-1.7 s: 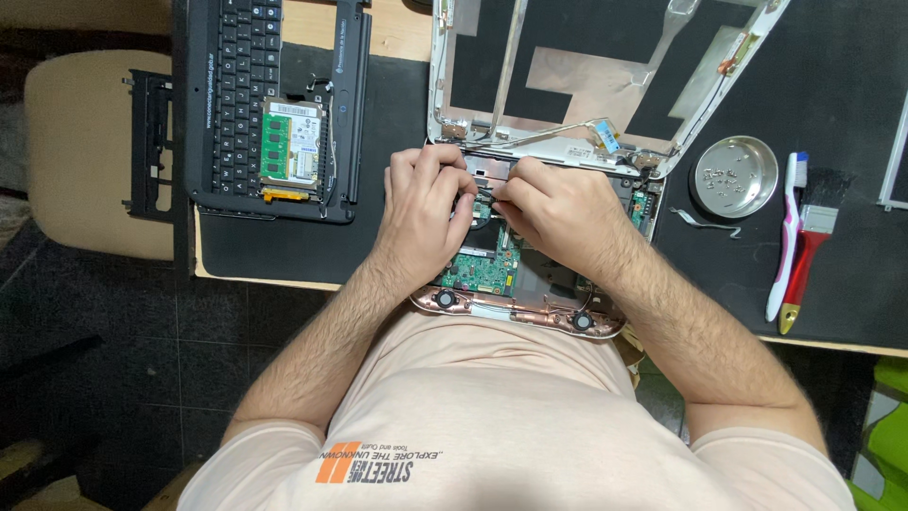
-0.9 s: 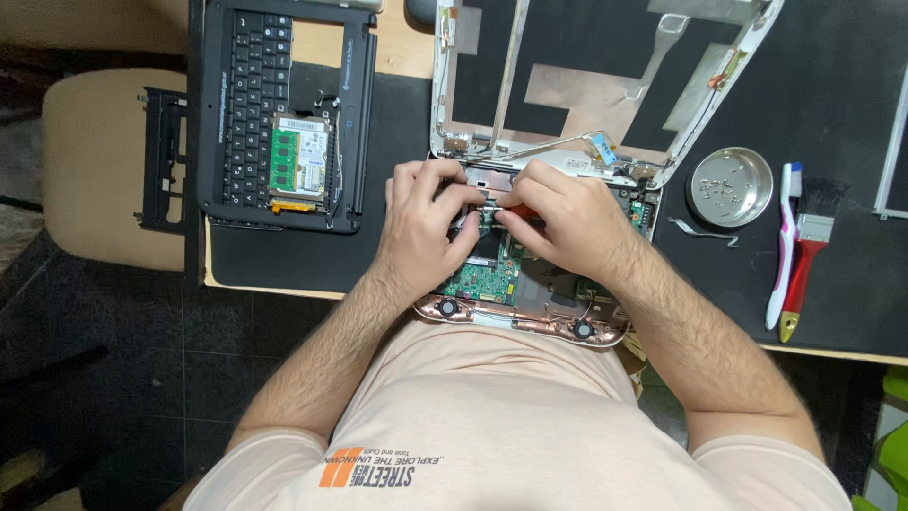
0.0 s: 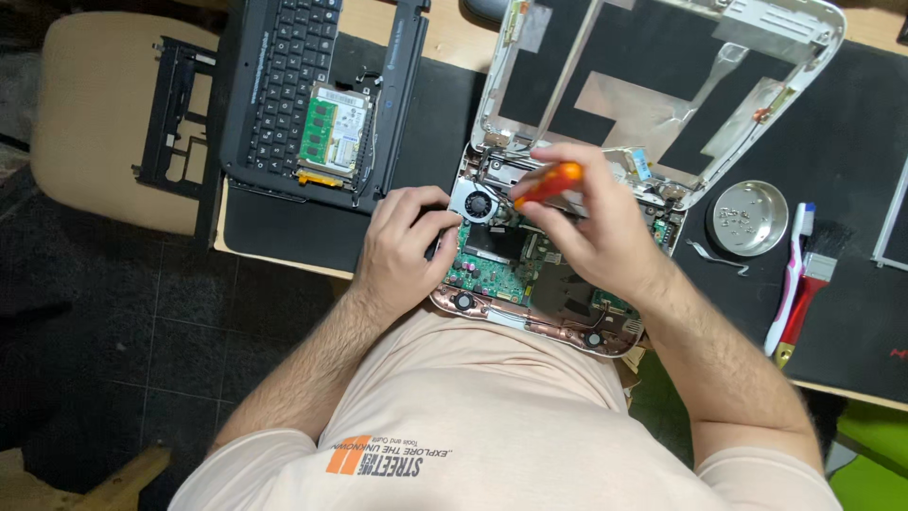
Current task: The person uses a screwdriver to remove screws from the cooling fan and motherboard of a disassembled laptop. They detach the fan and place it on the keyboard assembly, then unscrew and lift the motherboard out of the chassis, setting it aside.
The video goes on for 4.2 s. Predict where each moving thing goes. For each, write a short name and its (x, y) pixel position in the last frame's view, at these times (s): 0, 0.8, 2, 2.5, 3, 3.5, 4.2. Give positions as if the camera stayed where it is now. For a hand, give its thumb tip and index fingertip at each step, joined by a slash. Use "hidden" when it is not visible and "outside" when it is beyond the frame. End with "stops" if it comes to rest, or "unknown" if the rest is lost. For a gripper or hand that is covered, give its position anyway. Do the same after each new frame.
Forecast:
orange and red screwdriver: (548, 186) (487, 205) hidden hidden (471, 218) (474, 207) (489, 210)
right hand: (527, 205)/(536, 153) (477, 209)/(482, 178) (465, 231)/(460, 220) (456, 220)/(442, 217) (466, 225)/(459, 213) (479, 207)/(454, 206) (471, 222)/(472, 197)

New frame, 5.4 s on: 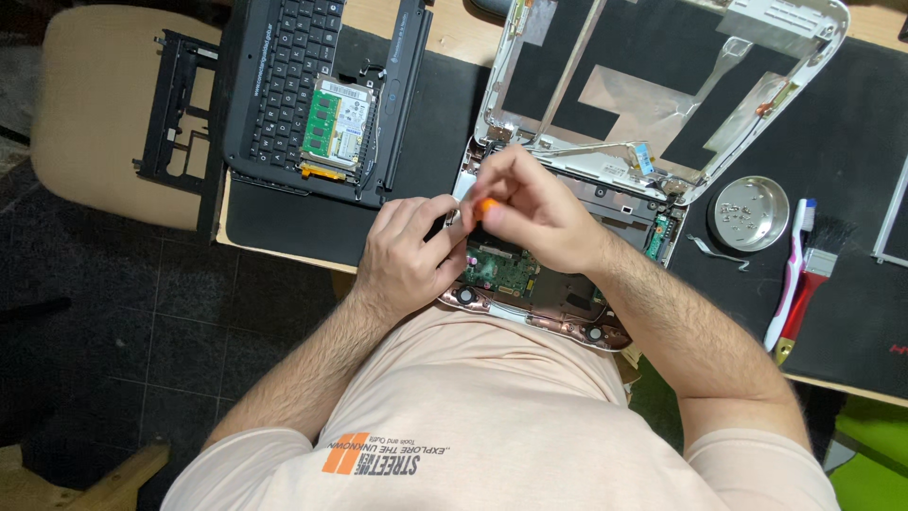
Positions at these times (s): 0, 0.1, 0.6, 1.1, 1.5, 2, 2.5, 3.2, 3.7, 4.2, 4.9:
orange and red screwdriver: (485, 210) (488, 209) (483, 190) (501, 172) (516, 153) (501, 150) (487, 136) (495, 133) (487, 133) (491, 142) (490, 142)
left hand: (469, 234)/(465, 226) (468, 234)/(465, 228) (459, 231)/(467, 225) (463, 231)/(469, 227) (475, 219)/(461, 187) (479, 212)/(465, 182) stops
right hand: (477, 218)/(463, 188) (469, 227)/(466, 201) (495, 183)/(457, 176) (506, 171)/(478, 132) (506, 152)/(495, 135) (487, 147)/(475, 121) (487, 138)/(477, 119) (500, 131)/(490, 105) (497, 130)/(475, 121) (501, 136)/(475, 97) (489, 143)/(489, 108)

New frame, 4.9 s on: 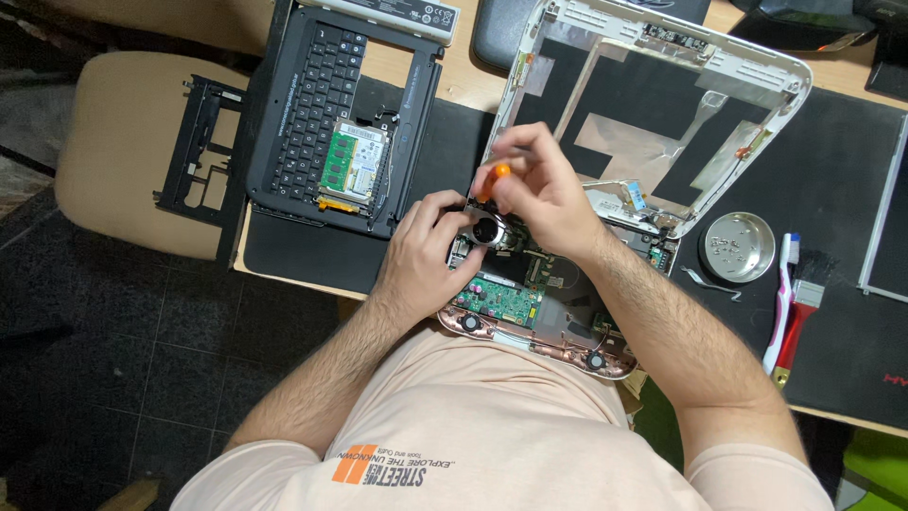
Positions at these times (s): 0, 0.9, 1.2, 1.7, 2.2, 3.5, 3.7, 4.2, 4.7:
orange and red screwdriver: (494, 179) (490, 175) (498, 168) (490, 173) (497, 183) (510, 168) (548, 172) (784, 279) (831, 286)
right hand: (493, 180)/(492, 149) (480, 191)/(475, 163) (494, 178)/(483, 146) (495, 178)/(472, 142) (484, 196)/(487, 154) (498, 176)/(500, 143) (530, 177)/(537, 145) (729, 265)/(754, 262) (790, 261)/(807, 270)

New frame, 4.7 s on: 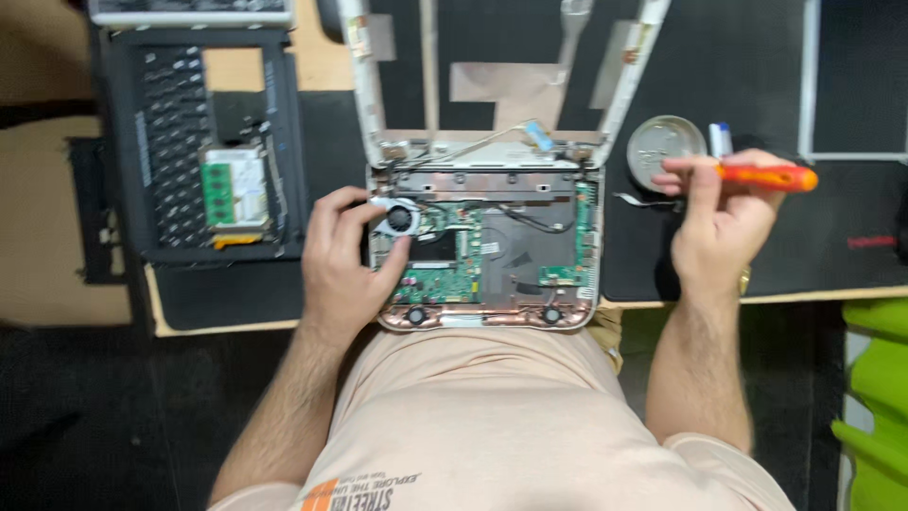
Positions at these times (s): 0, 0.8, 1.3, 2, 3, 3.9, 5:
orange and red screwdriver: (756, 176) (613, 236) (610, 236) (608, 235) (621, 225) (613, 228) (604, 234)
small silver cooling fan: (397, 217) (400, 222) (399, 222) (401, 222) (191, 238) (174, 229) (174, 229)
left hand: (401, 231)/(379, 209) (414, 238)/(388, 204) (414, 247)/(388, 207) (417, 243)/(389, 205) (205, 228)/(158, 228) (194, 249)/(157, 241) (424, 237)/(418, 238)
right hand: (711, 161)/(731, 165) (579, 234)/(580, 228) (576, 233)/(577, 229) (575, 233)/(575, 229) (586, 223)/(592, 217) (578, 227)/(581, 224) (568, 231)/(569, 232)

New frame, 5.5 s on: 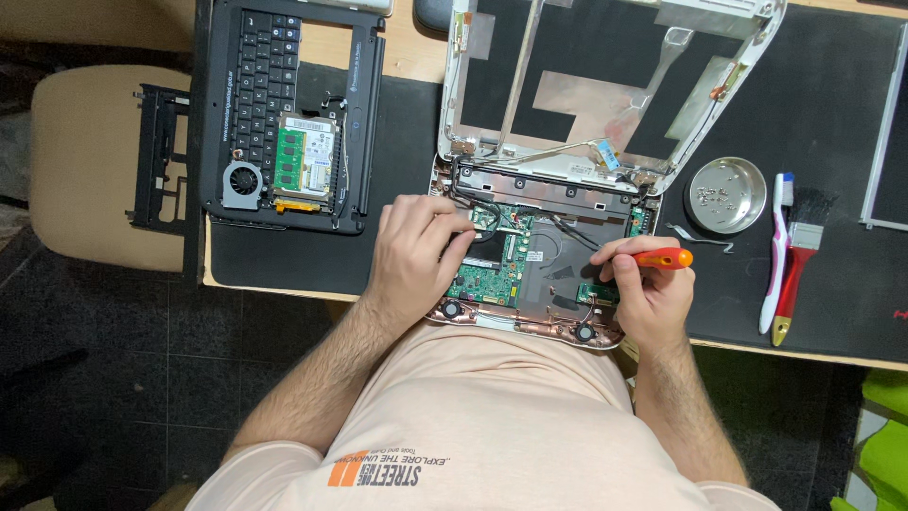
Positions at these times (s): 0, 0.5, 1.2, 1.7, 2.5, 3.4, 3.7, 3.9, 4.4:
orange and red screwdriver: (655, 258) (662, 260) (678, 256) (684, 252) (682, 253) (497, 190) stops
left hand: (473, 230)/(468, 230) (450, 263)/(461, 240) (476, 273)/(487, 249) (462, 258)/(475, 241) (423, 245)/(420, 240) (482, 264)/(470, 211) (477, 257)/(467, 216) stops
right hand: (619, 251)/(619, 250) (629, 252)/(624, 249) (643, 250)/(634, 249) (654, 249)/(639, 247) (651, 248)/(641, 243) (495, 198)/(483, 168) (493, 192)/(489, 167) (488, 192)/(483, 169) (486, 200)/(468, 194)

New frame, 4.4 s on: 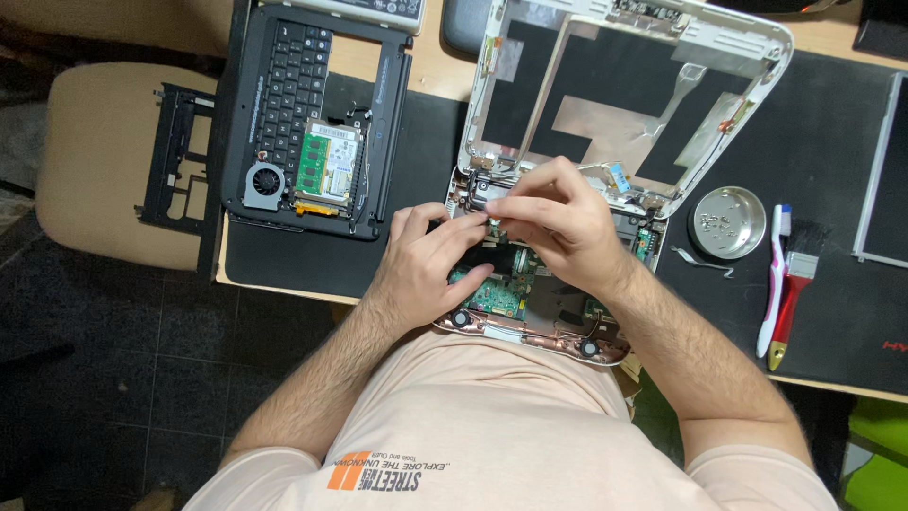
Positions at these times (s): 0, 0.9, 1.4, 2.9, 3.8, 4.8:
orange and red screwdriver: (513, 204) (511, 207) (511, 204) (520, 206) (516, 200) (544, 197)
right hand: (506, 213)/(491, 206) (521, 201)/(502, 198) (526, 198)/(503, 181) (520, 214)/(514, 189) (525, 200)/(501, 183) (564, 192)/(547, 173)

